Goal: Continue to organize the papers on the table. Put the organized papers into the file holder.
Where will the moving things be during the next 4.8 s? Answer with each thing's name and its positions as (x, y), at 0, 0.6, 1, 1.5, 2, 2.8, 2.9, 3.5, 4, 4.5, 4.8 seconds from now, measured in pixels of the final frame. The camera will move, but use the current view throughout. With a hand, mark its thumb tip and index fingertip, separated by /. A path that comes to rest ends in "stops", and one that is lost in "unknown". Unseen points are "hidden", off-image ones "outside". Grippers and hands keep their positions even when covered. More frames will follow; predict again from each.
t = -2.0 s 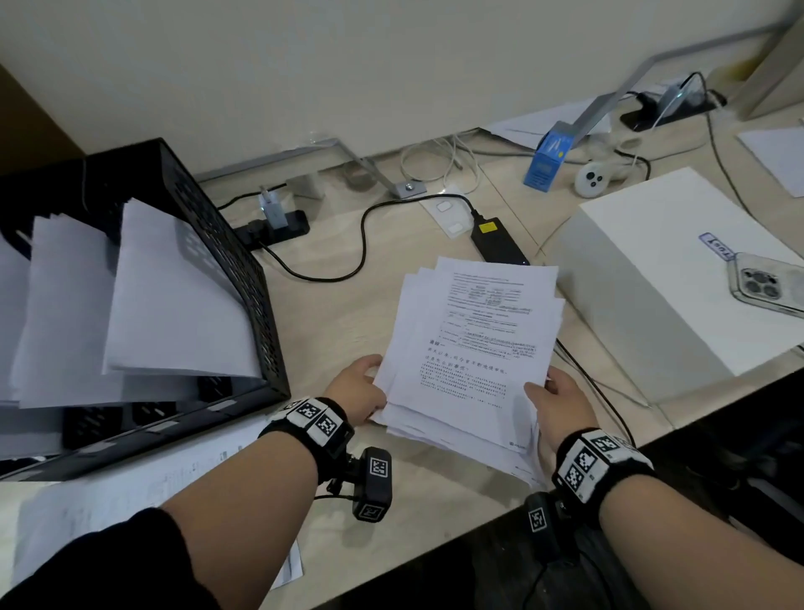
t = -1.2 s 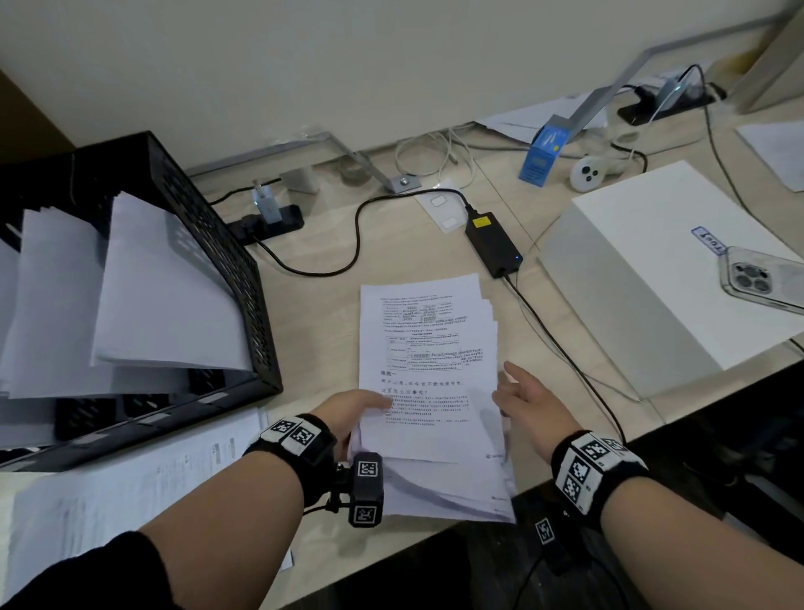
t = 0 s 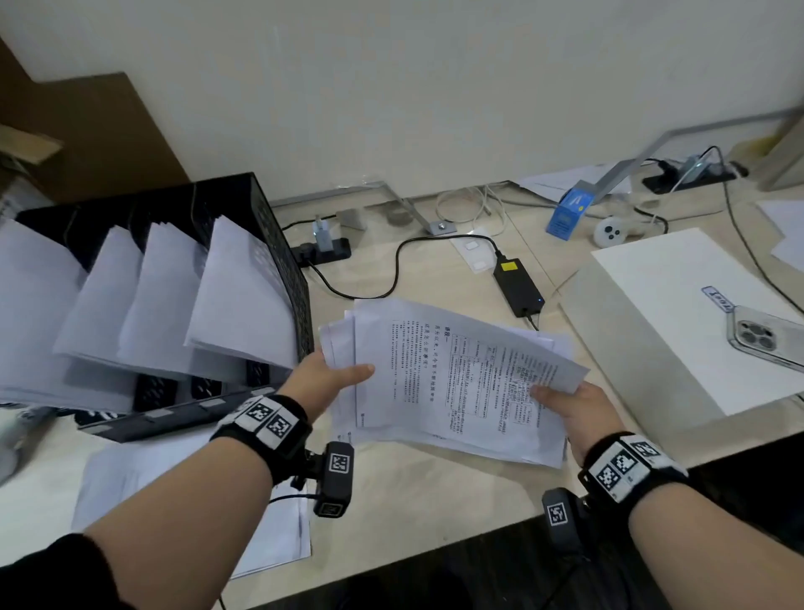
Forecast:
stack of printed white papers: (452, 384) (447, 380) (442, 358) (444, 365) (451, 355) (409, 343) (376, 314) (228, 292) (66, 255) outside outside
left hand: (371, 373)/(369, 355) (370, 380)/(369, 364) (374, 380)/(370, 351) (390, 386)/(391, 369) (379, 376)/(388, 372) (324, 350)/(337, 347) (291, 345)/(301, 343) (113, 400)/(143, 404) (76, 382)/(65, 404) (43, 374)/(59, 366) (68, 358)/(78, 327)
right hand: (530, 393)/(527, 382) (517, 396)/(516, 380) (510, 393)/(505, 385) (508, 399)/(502, 401) (506, 390)/(504, 394) (501, 356)/(496, 351) (484, 338)/(482, 334) (253, 338)/(257, 357) (17, 308)/outside outside outside

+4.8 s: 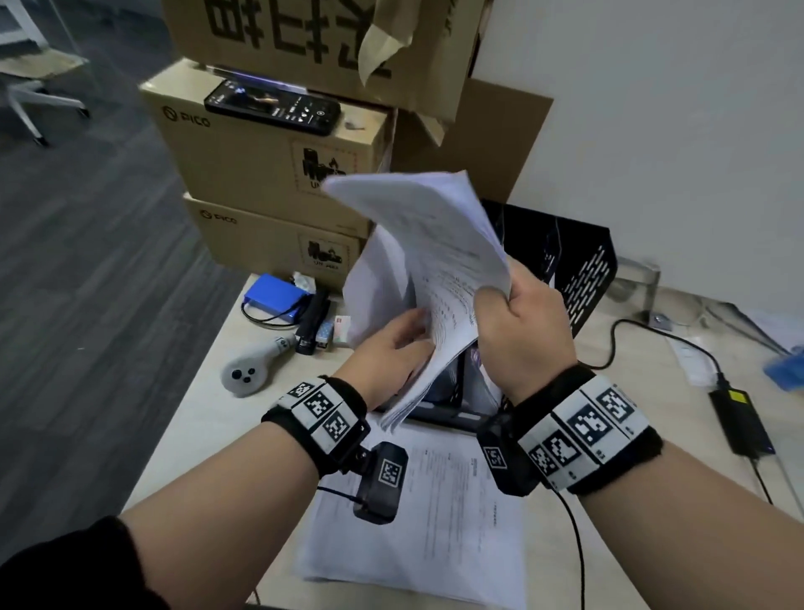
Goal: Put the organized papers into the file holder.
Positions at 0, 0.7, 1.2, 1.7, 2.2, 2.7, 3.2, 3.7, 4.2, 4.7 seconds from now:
stack of printed white papers: (440, 270) (398, 277) (410, 265) (398, 286) (389, 290) stops
stack of printed white papers: (425, 509) (425, 509) (425, 509) (425, 509) (425, 509) (440, 511) (470, 458) (491, 435) (445, 436) (420, 473)
left hand: (430, 340)/(429, 309) (376, 339)/(377, 353) (381, 336)/(379, 353) (386, 343)/(393, 328) (340, 422)/(319, 406) (380, 461)/(379, 456) (409, 443)/(406, 420) (427, 449)/(425, 436) (390, 422)/(401, 420) (397, 461)/(399, 459)
right hand: (489, 291)/(459, 278) (421, 328)/(427, 280) (420, 340)/(432, 282) (398, 359)/(402, 311) (458, 446)/(461, 463) (490, 476)/(491, 475) (531, 482)/(526, 463) (540, 486)/(540, 478) (498, 493)/(475, 466) (450, 489)/(471, 485)

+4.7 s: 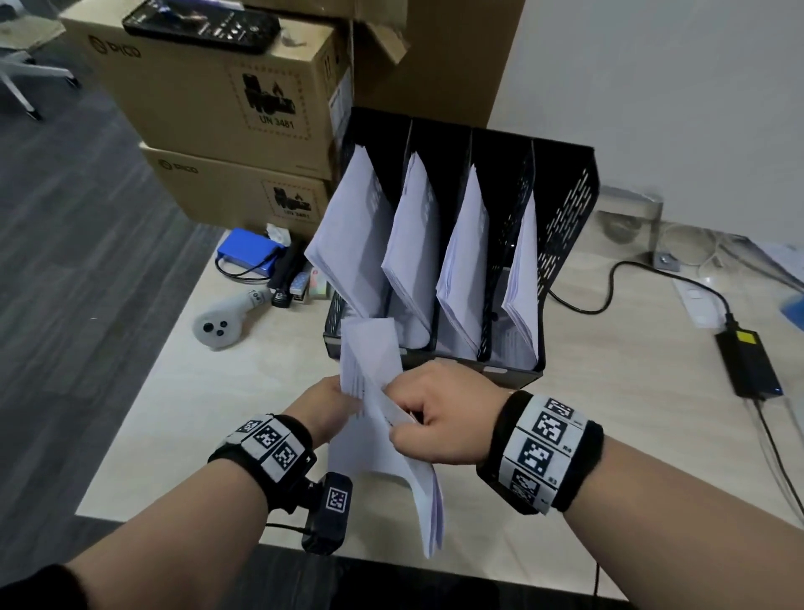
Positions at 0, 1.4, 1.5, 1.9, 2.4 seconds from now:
stack of printed white papers: (381, 415) (427, 216) (425, 217) (422, 234) (405, 227)
left hand: (366, 406)/(369, 405) (419, 326)/(413, 280) (423, 324)/(408, 299) (420, 331)/(418, 319) (421, 301)/(404, 322)
right hand: (396, 426)/(419, 421) (465, 185)/(478, 202) (461, 185)/(474, 199) (455, 204)/(471, 210) (449, 201)/(469, 226)

